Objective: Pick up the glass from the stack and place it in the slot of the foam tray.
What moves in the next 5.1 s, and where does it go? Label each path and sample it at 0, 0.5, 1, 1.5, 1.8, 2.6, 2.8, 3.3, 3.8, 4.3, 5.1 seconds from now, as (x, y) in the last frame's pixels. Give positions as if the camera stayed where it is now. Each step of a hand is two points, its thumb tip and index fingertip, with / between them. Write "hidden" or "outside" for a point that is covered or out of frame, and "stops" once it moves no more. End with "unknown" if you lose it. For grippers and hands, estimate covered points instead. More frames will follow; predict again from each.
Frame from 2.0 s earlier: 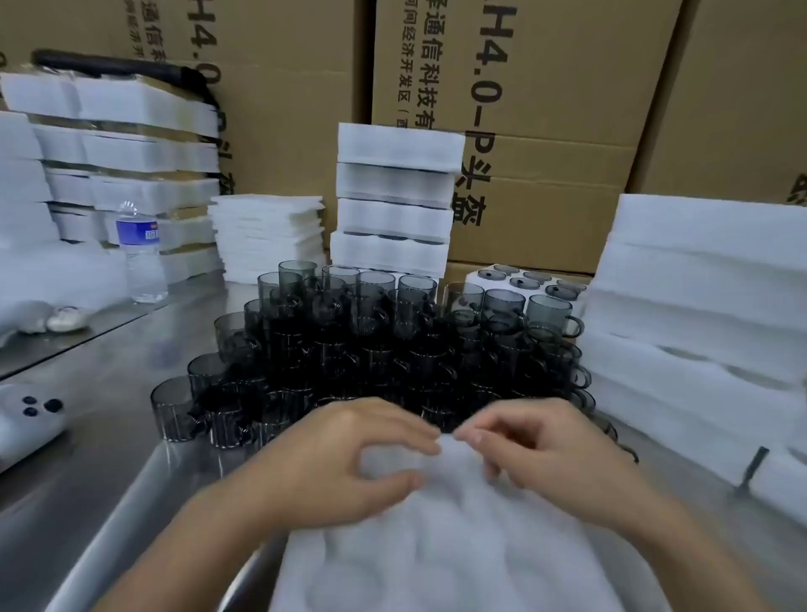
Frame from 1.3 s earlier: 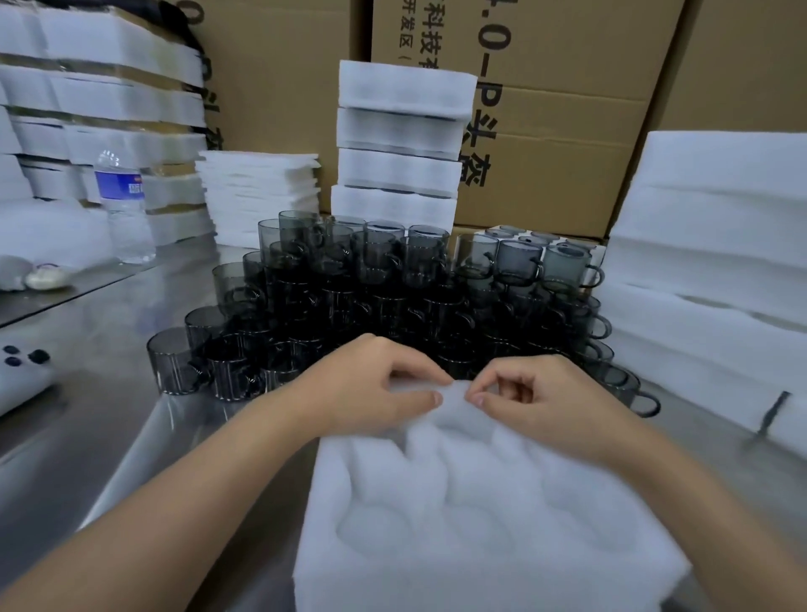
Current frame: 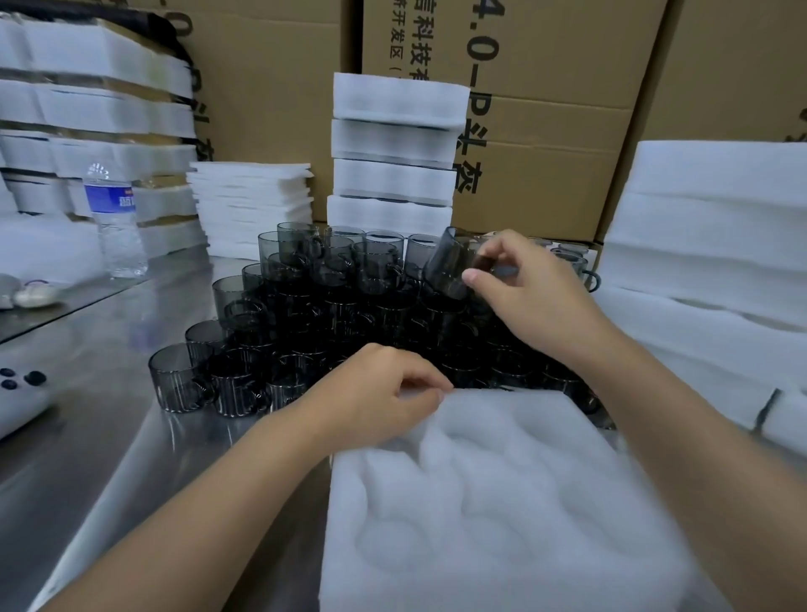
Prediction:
smoky glass cup with handle: (454, 265) (449, 332) (447, 341) (417, 387) (406, 400) (391, 407) (391, 407) (395, 410) (398, 414) (396, 421) (398, 426)
left hand: (438, 389)/(459, 389) (414, 318)/(417, 302) (415, 322)/(435, 310) (401, 356)/(427, 355) (387, 374)/(415, 366) (372, 388)/(399, 382) (396, 398)/(417, 377) (398, 428)/(433, 370) (402, 430)/(417, 380) (385, 413)/(401, 375) (385, 438)/(407, 392)
right hand: (462, 266)/(471, 268) (445, 370)/(453, 335) (442, 381)/(442, 301) (448, 405)/(427, 345) (443, 405)/(417, 356) (430, 424)/(398, 357) (420, 427)/(396, 381) (423, 424)/(425, 424) (428, 431)/(401, 380) (423, 402)/(406, 389) (449, 416)/(398, 410)

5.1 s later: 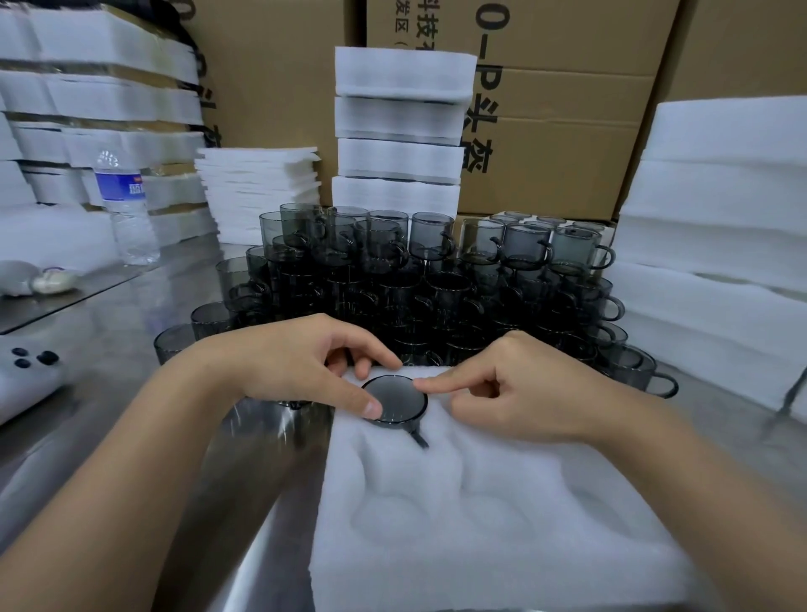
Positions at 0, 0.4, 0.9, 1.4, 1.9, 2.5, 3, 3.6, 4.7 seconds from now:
smoky glass cup with handle: hidden hidden (454, 300) (454, 300) (476, 303) (477, 293) (485, 292) (487, 289) (497, 370)
left hand: (384, 414)/(408, 369) (396, 405)/(416, 370) (436, 360)/(432, 377) (437, 356)/(435, 372) (458, 285)/(463, 304) (472, 292)/(477, 291) (465, 315)/(490, 272) (466, 317)/(477, 263) (489, 361)/(505, 349)
right hand: (450, 392)/(397, 387) (462, 345)/(426, 339) (465, 335)/(458, 317) (472, 329)/(455, 310) (478, 328)/(463, 321) (498, 342)/(484, 345) (522, 310)/(507, 276) (522, 300)/(519, 258) (503, 324)/(491, 326)

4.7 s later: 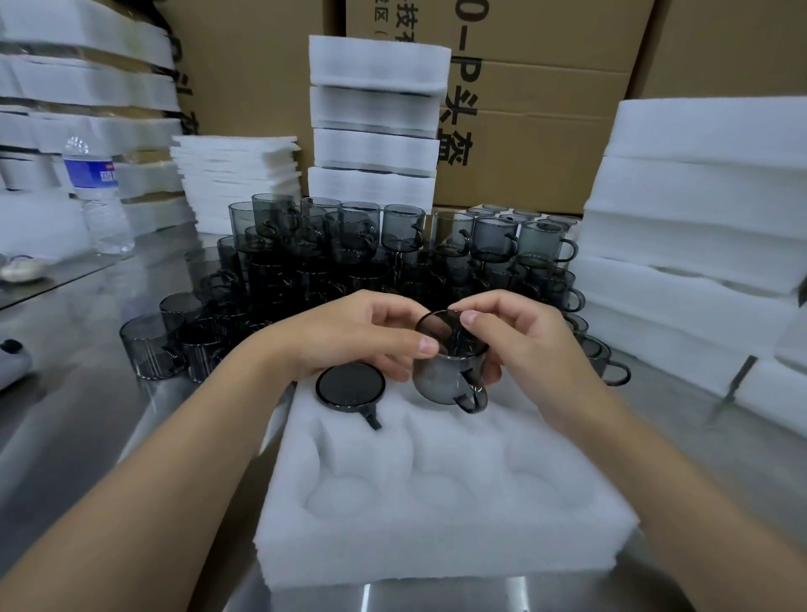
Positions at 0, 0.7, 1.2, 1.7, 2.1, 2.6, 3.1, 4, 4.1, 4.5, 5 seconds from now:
smoky glass cup with handle: (449, 357) (439, 365) (435, 372) (435, 372) (433, 380) (434, 387) stops
smoky glass cup with handle: (593, 356) (593, 356) (593, 356) (593, 356) (593, 356) (593, 356) (593, 356) (578, 366) (578, 365) (579, 368) (553, 321)
left hand: (439, 349)/(458, 337) (425, 380)/(436, 348) (430, 375)/(433, 357) (424, 351)/(433, 348) (427, 382)/(435, 368) (425, 398)/(435, 366) (424, 401)/(432, 368) (440, 404)/(469, 362) (447, 413)/(470, 366) (451, 418)/(471, 369) (470, 382)/(477, 351)
right hand: (459, 314)/(446, 315) (447, 318)/(428, 319) (442, 325)/(424, 326) (449, 313)/(448, 353) (435, 340)/(429, 355) (435, 357)/(431, 346) (429, 359)/(433, 347) (587, 366)/(576, 351) (595, 370)/(586, 358) (596, 370)/(597, 377) (550, 287)/(563, 311)

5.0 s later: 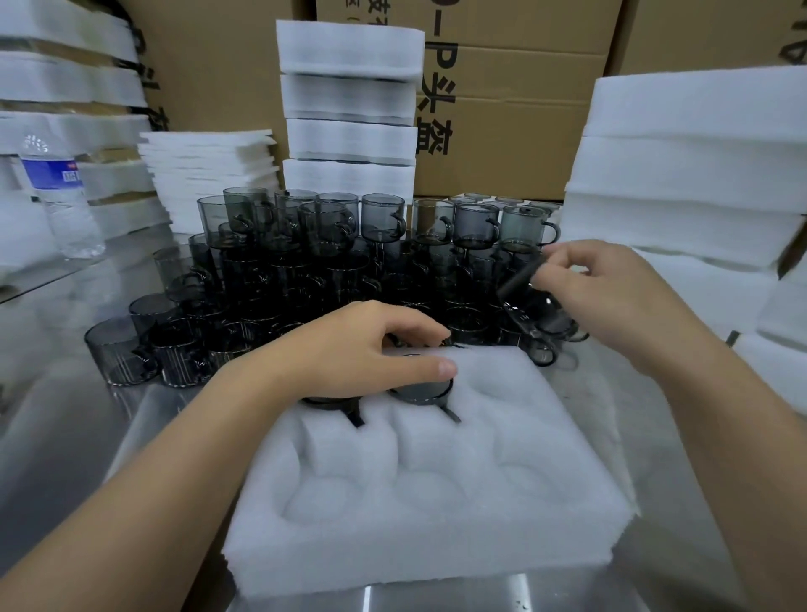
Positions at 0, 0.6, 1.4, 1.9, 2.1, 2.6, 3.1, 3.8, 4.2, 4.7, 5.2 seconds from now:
smoky glass cup with handle: (536, 303) (458, 301) (446, 295) (438, 292) (438, 294) (442, 301) (516, 336) (502, 368) (503, 369) (504, 376) (508, 377)
left hand: (453, 370)/(461, 339) (439, 300)/(438, 282) (428, 289)/(426, 284) (422, 299)/(423, 283) (422, 308)/(422, 276) (427, 327)/(427, 277) (430, 314)/(442, 300) (452, 375)/(486, 344) (451, 389)/(490, 368) (460, 400)/(495, 377) (379, 272)/(399, 272)
right hand: (533, 270)/(547, 294) (428, 323)/(445, 300) (426, 320)/(447, 247) (422, 321)/(443, 244) (419, 323)/(443, 241) (421, 339)/(437, 252) (508, 344)/(483, 301) (495, 391)/(459, 345) (501, 352)/(505, 351) (500, 346)/(571, 348) (520, 338)/(512, 321)

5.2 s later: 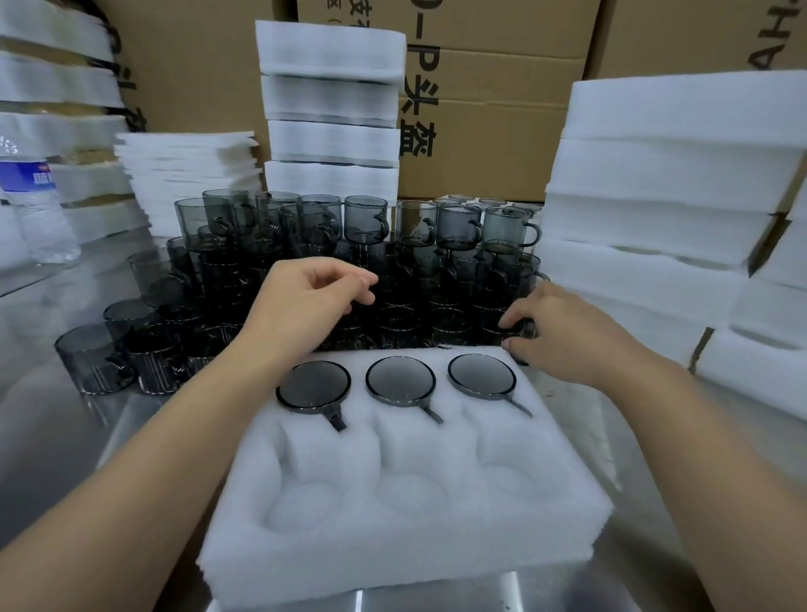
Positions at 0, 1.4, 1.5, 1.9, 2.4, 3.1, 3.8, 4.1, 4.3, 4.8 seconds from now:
white foam tray with six slots: (406, 469) (422, 463) (444, 458) (455, 432) (444, 437) stops
smoky glass cup with handle: (520, 322) (495, 255) (491, 252) (444, 270) (415, 305) (411, 287) (399, 299) (380, 338) (372, 365) (345, 408)
left hand: (360, 274)/(381, 274) (351, 375)/(362, 350) (366, 373)/(375, 348) (373, 347)/(387, 327) (409, 279)/(404, 284) (380, 291)/(390, 268) (376, 271)/(378, 296) (382, 281)/(397, 327) (378, 267)/(393, 330) (316, 387)/(339, 369)
right hand: (503, 337)/(495, 321) (504, 257)/(506, 258) (503, 256)/(505, 256) (459, 281)/(463, 284) (427, 318)/(423, 307) (416, 317)/(424, 242) (438, 315)/(412, 234) (389, 378)/(378, 295) (346, 420)/(399, 347) (297, 484)/(370, 402)

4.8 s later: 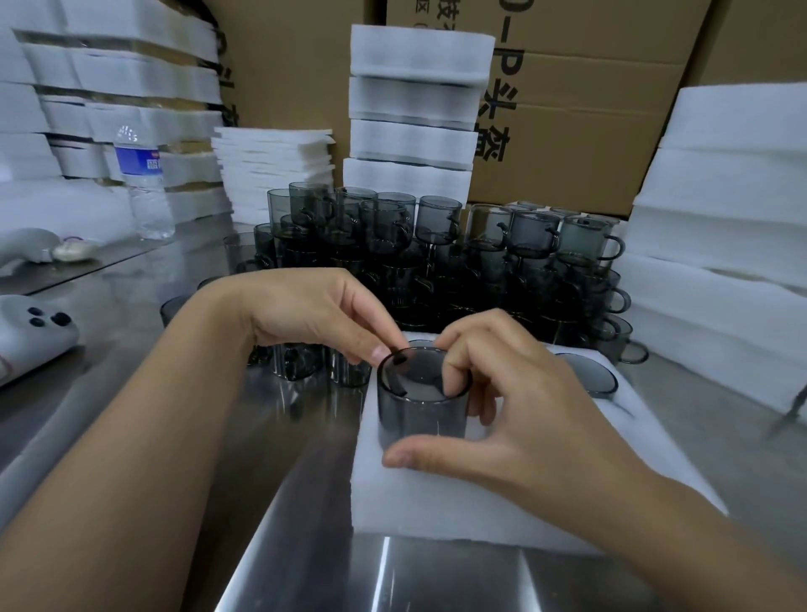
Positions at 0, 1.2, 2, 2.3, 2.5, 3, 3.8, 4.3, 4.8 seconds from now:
smoky glass cup with handle: (424, 401) (426, 420) (427, 434) stops
smoky glass cup with handle: (349, 365) (349, 365) (349, 365) (349, 365) (353, 355) (349, 360) (393, 281) (447, 289) (479, 314)
left hand: (393, 377)/(414, 363) (394, 421)/(343, 449) (395, 452)/(344, 466) (368, 338)/(351, 323) (353, 352)/(365, 333) (380, 350)/(373, 347) (400, 275)/(403, 271) (454, 294)/(450, 281) (483, 336)/(485, 325)
right hand: (383, 467)/(451, 399) (451, 361)/(429, 321) (422, 404)/(427, 331) (428, 398)/(431, 338) (421, 404)/(429, 339) (425, 405)/(430, 342) (449, 508)/(428, 363) (476, 502)/(433, 398) (495, 305)/(516, 310)

